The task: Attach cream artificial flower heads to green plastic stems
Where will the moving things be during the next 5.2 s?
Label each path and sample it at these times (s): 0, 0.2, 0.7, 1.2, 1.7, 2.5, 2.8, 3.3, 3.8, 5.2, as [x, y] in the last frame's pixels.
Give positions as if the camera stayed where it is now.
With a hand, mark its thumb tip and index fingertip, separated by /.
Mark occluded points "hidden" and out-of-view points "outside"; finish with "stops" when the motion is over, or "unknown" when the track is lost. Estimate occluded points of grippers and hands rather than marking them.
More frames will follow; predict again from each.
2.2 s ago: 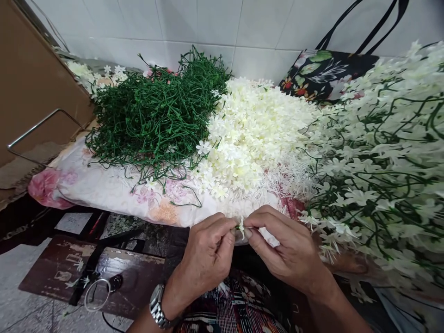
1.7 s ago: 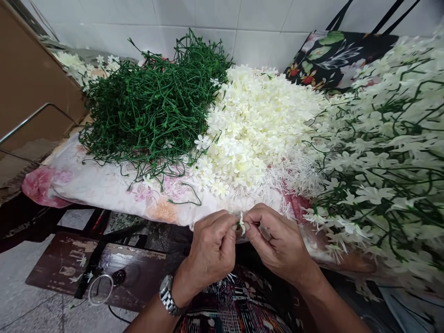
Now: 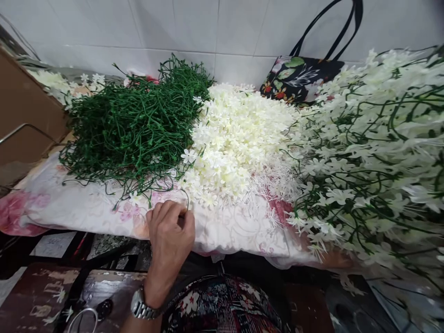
green plastic stem: [187, 197] [178, 205] [203, 223] [208, 217] [208, 223] [209, 239] [213, 245] [224, 254] [208, 255] [209, 271]
cream flower head: hidden hidden hidden hidden hidden hidden hidden hidden [217, 208] [223, 226]
thin white plastic stamen: hidden hidden hidden hidden hidden hidden [243, 196] [242, 204] [234, 198] [229, 226]
left hand: [184, 212]/[188, 222] [176, 219]/[179, 220] [198, 233]/[205, 239] [206, 226]/[204, 226] [212, 220]/[206, 222] [209, 214]/[206, 215] [219, 219]/[217, 218] [230, 209]/[233, 195] [207, 212]/[208, 217] [212, 228]/[215, 232]

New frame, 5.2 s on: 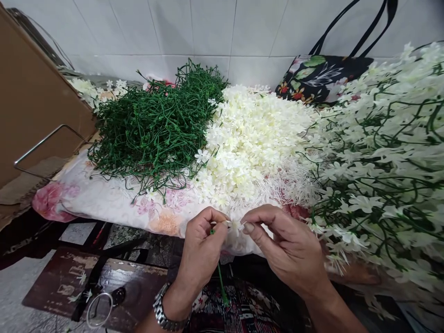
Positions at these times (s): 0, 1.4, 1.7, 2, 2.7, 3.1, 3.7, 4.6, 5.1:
green plastic stem: [219, 268] [229, 266] [225, 267] [228, 264] [236, 238] [236, 235] [236, 263] [237, 261] [239, 233]
cream flower head: [234, 226] [235, 233] [236, 231] [245, 224] [242, 236] [241, 232] [240, 227] [241, 229] [245, 231]
thin white plastic stamen: [240, 226] [238, 232] [240, 230] [248, 224] [245, 236] [246, 232] [244, 227] [247, 227] [249, 230]
left hand: [223, 227]/[226, 231] [238, 227]/[234, 231] [234, 229]/[232, 233] [227, 229]/[237, 230] [240, 236]/[257, 229] [235, 230]/[238, 237] [235, 226]/[237, 233] [235, 226]/[237, 233] [235, 229]/[242, 231]
right hand: [249, 223]/[245, 226] [246, 235]/[239, 239] [236, 238]/[233, 220] [252, 224]/[251, 231] [250, 236]/[247, 242] [250, 233]/[248, 240] [246, 226]/[245, 234] [244, 235]/[244, 226] [250, 230]/[249, 234]

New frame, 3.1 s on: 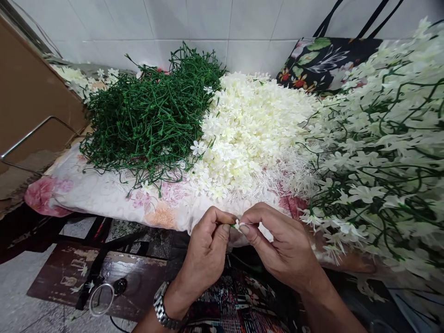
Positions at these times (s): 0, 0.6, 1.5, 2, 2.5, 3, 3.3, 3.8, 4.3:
green plastic stem: [232, 228] [232, 255] [233, 253] [235, 225] [237, 223] [237, 221] [233, 221] [232, 220] [226, 251]
right hand: [246, 225]/[244, 232] [243, 218]/[241, 226] [240, 228]/[240, 218] [247, 222]/[245, 227] [250, 220]/[246, 225] [249, 218]/[246, 226] [244, 216]/[242, 224] [243, 217]/[238, 223] [249, 222]/[241, 226]

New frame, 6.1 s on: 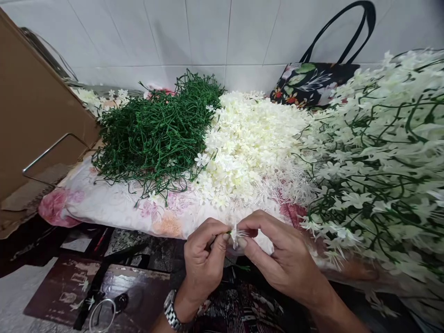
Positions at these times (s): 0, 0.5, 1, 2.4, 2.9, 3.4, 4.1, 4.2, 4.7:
green plastic stem: [228, 237] [230, 229] [232, 228] [225, 241] [212, 212] [214, 213] [211, 219] [207, 218] [208, 225]
cream flower head: [234, 236] [236, 229] [236, 228] [218, 249] [220, 207] [218, 207] [212, 211] [210, 212] [211, 215]
thin white plastic stamen: [241, 235] [243, 226] [243, 225] hidden hidden hidden hidden hidden [216, 211]
left hand: [226, 233]/[232, 236] [225, 231]/[234, 231] [228, 230]/[238, 234] [232, 246]/[237, 247] [212, 215]/[219, 203] [207, 215]/[215, 204] [211, 216]/[214, 214] [212, 217]/[214, 214] [219, 220]/[215, 218]
right hand: [243, 237]/[240, 236] [245, 227]/[242, 231] [243, 226]/[240, 232] [246, 246]/[234, 251] [244, 210]/[237, 214] [250, 213]/[245, 220] [260, 214]/[253, 217] [261, 215]/[251, 218] [254, 214]/[248, 221]

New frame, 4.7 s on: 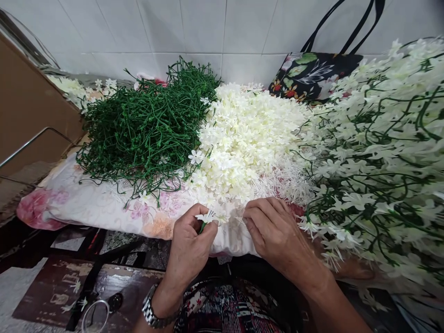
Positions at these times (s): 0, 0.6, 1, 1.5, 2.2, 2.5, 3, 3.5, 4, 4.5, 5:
green plastic stem: [203, 228] [212, 233] [216, 242] [227, 234] [230, 238] [231, 238] [228, 238] [231, 243] [227, 233] [219, 233] [228, 235]
cream flower head: [206, 217] [217, 222] [223, 233] [229, 246] [222, 246] [224, 248] [219, 247] [223, 255] [212, 234] [202, 232] [208, 235]
cream flower head: hidden hidden [233, 226] [234, 228] [232, 230] [232, 229] [231, 229] [232, 230] [235, 237] [228, 233] [237, 236]
thin white plastic stamen: [211, 213] [222, 216] hidden hidden hidden hidden hidden hidden [215, 229] [203, 227] [210, 229]
thin white plastic stamen: [239, 218] [235, 224] [238, 225] [238, 228] [236, 233] [236, 234] [236, 233] [237, 231] [239, 234] [234, 233] [241, 235]
left hand: [214, 222]/[211, 221] [224, 228]/[223, 224] [221, 236]/[228, 234] [220, 243]/[233, 242] [225, 240]/[233, 246] [224, 244]/[234, 246] [226, 240]/[232, 245] [229, 243]/[236, 247] [230, 233]/[233, 236] [223, 230]/[225, 233] [224, 234]/[231, 236]
right hand: [251, 216]/[245, 223] [247, 222]/[243, 234] [247, 224]/[245, 237] [247, 228]/[244, 238] [246, 230]/[241, 237] [243, 235]/[235, 236] [241, 237]/[236, 238] [244, 231]/[240, 238] [243, 234]/[237, 238] [232, 244]/[233, 222] [242, 236]/[237, 240]

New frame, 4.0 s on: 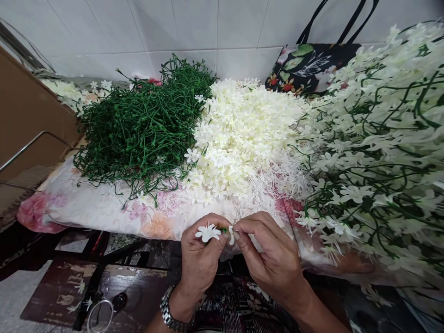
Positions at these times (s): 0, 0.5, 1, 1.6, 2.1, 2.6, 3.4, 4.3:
green plastic stem: [223, 230] [216, 231] [224, 233] [210, 230] [208, 230] [217, 235] [225, 238] [225, 233]
cream flower head: [208, 232] [199, 231] [204, 233] [202, 227] [201, 230] [212, 234] [219, 251] [221, 239]
cream flower head: [231, 234] [225, 231] [233, 233] [226, 227] [224, 221] [232, 229] [233, 232] [229, 227]
thin white plastic stamen: [212, 227] [200, 225] [207, 228] [204, 221] [203, 224] [215, 228] hidden hidden
thin white plastic stamen: [235, 231] [231, 231] [237, 232] [232, 226] [230, 219] [236, 233] [238, 236] [233, 230]
left hand: [226, 231]/[230, 233] [220, 228]/[222, 231] [221, 231]/[227, 234] [218, 225]/[218, 227] [216, 228]/[216, 231] [223, 234]/[224, 234] [222, 243]/[238, 244] [219, 236]/[236, 236]
right hand: [239, 232]/[233, 236] [228, 242]/[229, 219] [239, 233]/[234, 237] [236, 234]/[237, 223] [229, 237]/[231, 215] [235, 232]/[234, 237] [243, 235]/[236, 239] [238, 228]/[232, 234]

